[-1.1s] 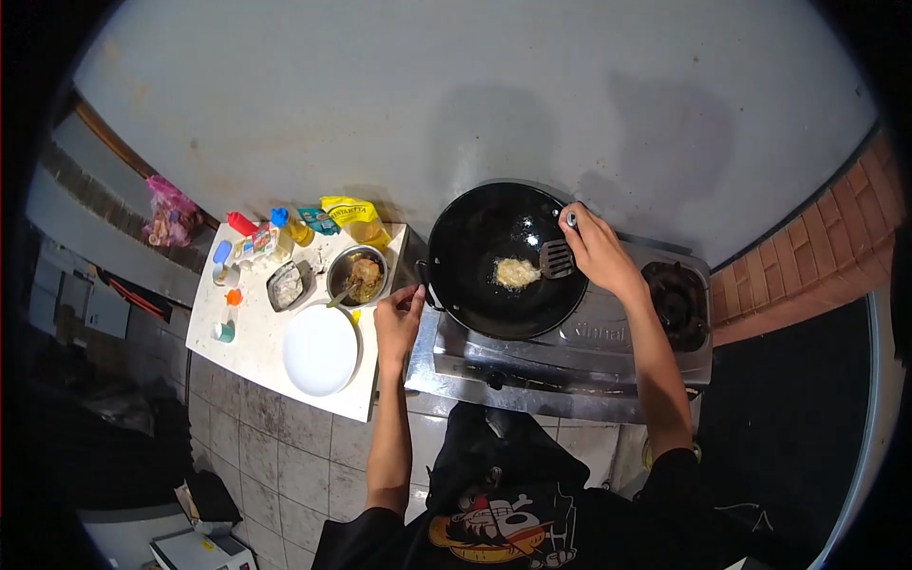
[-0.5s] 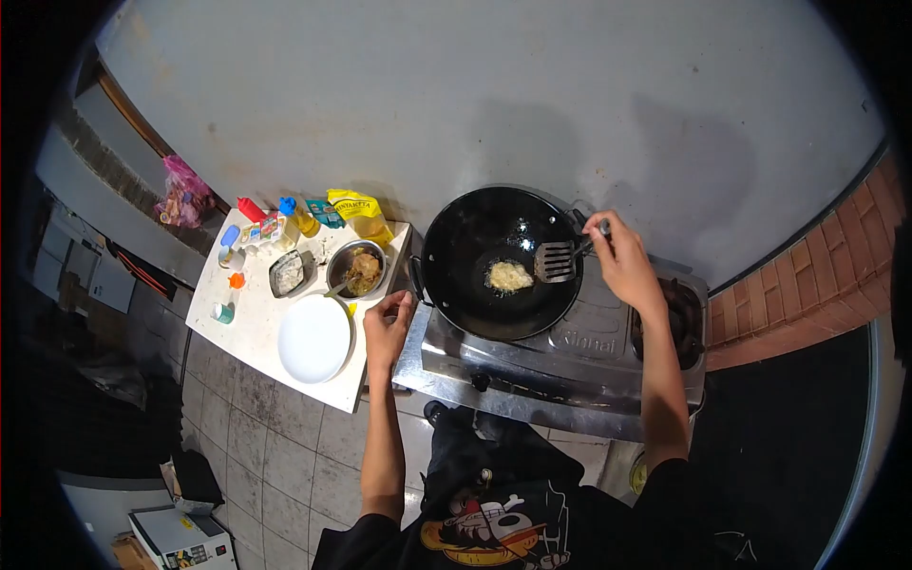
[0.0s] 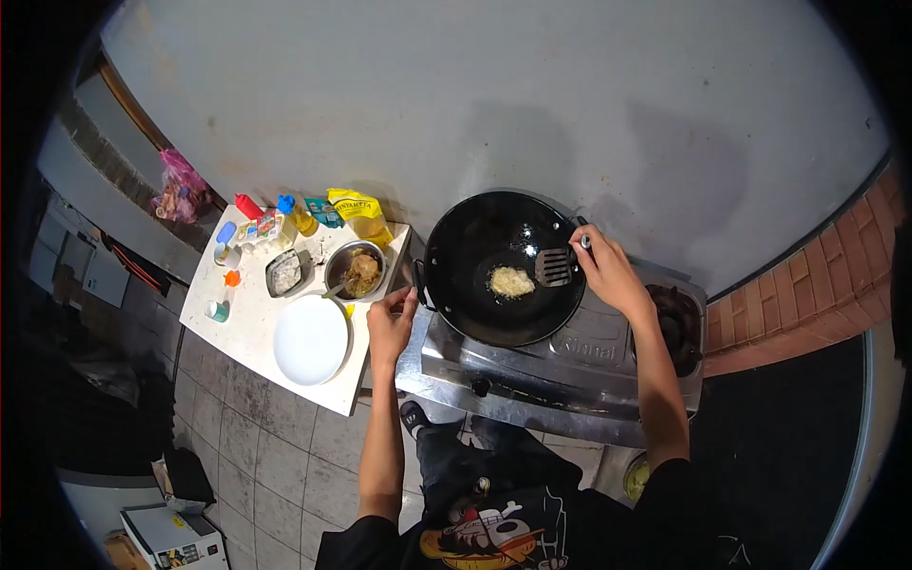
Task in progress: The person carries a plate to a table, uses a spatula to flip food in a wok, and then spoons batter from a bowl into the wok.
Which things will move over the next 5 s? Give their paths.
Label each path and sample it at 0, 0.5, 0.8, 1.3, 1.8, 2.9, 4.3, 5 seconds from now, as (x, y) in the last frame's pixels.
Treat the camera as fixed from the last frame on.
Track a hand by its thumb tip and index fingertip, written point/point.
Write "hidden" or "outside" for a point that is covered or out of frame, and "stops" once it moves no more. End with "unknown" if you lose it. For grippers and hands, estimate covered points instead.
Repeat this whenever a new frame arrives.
slotted metal spatula: (560, 262) (560, 265) (557, 268) (556, 268) (557, 265) (556, 262) (550, 278) (549, 285)
right hand: (579, 244)/(580, 239) (573, 250)/(578, 245) (576, 252)/(580, 247) (572, 240)/(573, 232) (572, 238)/(571, 231) (576, 231)/(573, 226) (570, 250)/(574, 252) (568, 259)/(573, 260)

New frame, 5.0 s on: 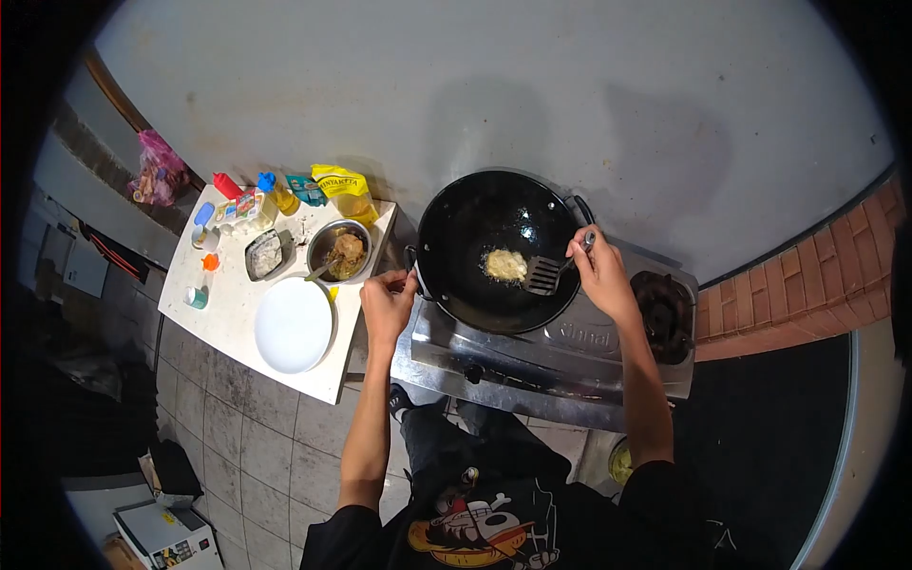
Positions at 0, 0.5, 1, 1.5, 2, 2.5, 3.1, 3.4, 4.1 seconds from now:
slotted metal spatula: (551, 271) (556, 272) (545, 278) (536, 261) (530, 259) (541, 260) (544, 264) stops
left hand: (414, 272)/(404, 275) (415, 274)/(404, 278) (415, 275)/(404, 279) (412, 273)/(405, 279) (367, 276)/(366, 282) (385, 274)/(383, 276) (391, 275)/(389, 276) stops
right hand: (573, 245)/(578, 246) (570, 251)/(580, 248) (555, 268)/(562, 260) (546, 274)/(546, 266) (546, 296)/(542, 288) (559, 293)/(561, 287) (567, 283)/(570, 278) (571, 270)/(573, 266) (565, 276)/(567, 269)

